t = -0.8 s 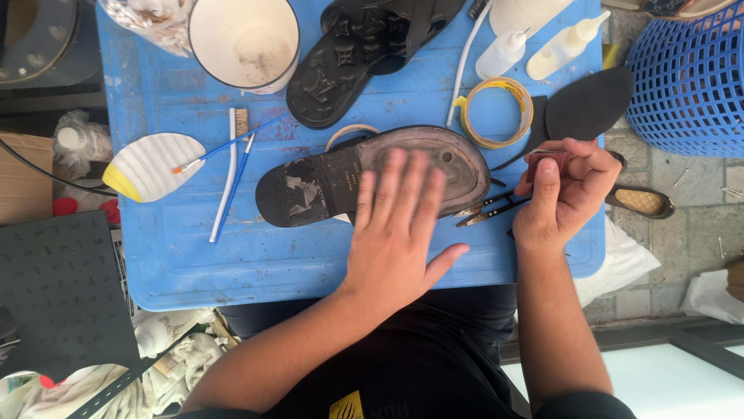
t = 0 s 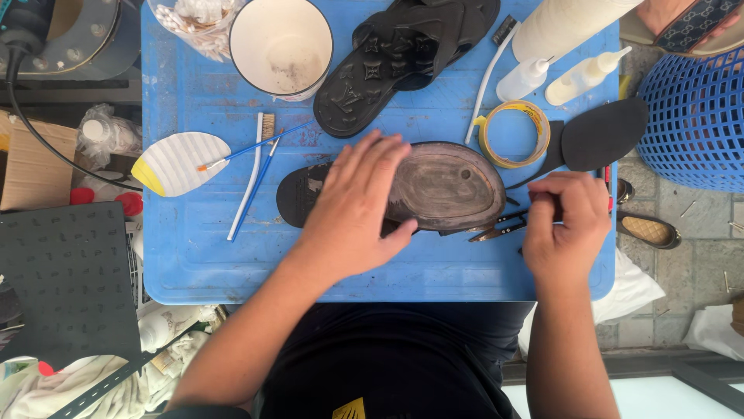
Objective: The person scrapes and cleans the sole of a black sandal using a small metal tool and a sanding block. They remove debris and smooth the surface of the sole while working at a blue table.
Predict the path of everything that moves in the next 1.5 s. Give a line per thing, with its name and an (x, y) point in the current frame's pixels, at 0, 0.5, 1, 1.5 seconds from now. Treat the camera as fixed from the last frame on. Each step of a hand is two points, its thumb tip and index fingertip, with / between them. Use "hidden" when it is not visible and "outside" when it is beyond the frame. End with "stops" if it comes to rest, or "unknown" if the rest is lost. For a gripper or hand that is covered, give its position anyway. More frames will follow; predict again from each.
black sandal with worn brownish sole: (392, 189) (379, 199) (379, 201) (369, 196)
left hand: (408, 222)/(406, 150) (405, 239)/(393, 145) (380, 233)/(354, 160) (356, 251)/(328, 150)
right hand: (544, 193)/(535, 194) (421, 215)/(433, 169) (443, 224)/(442, 206) (593, 200)/(593, 197)

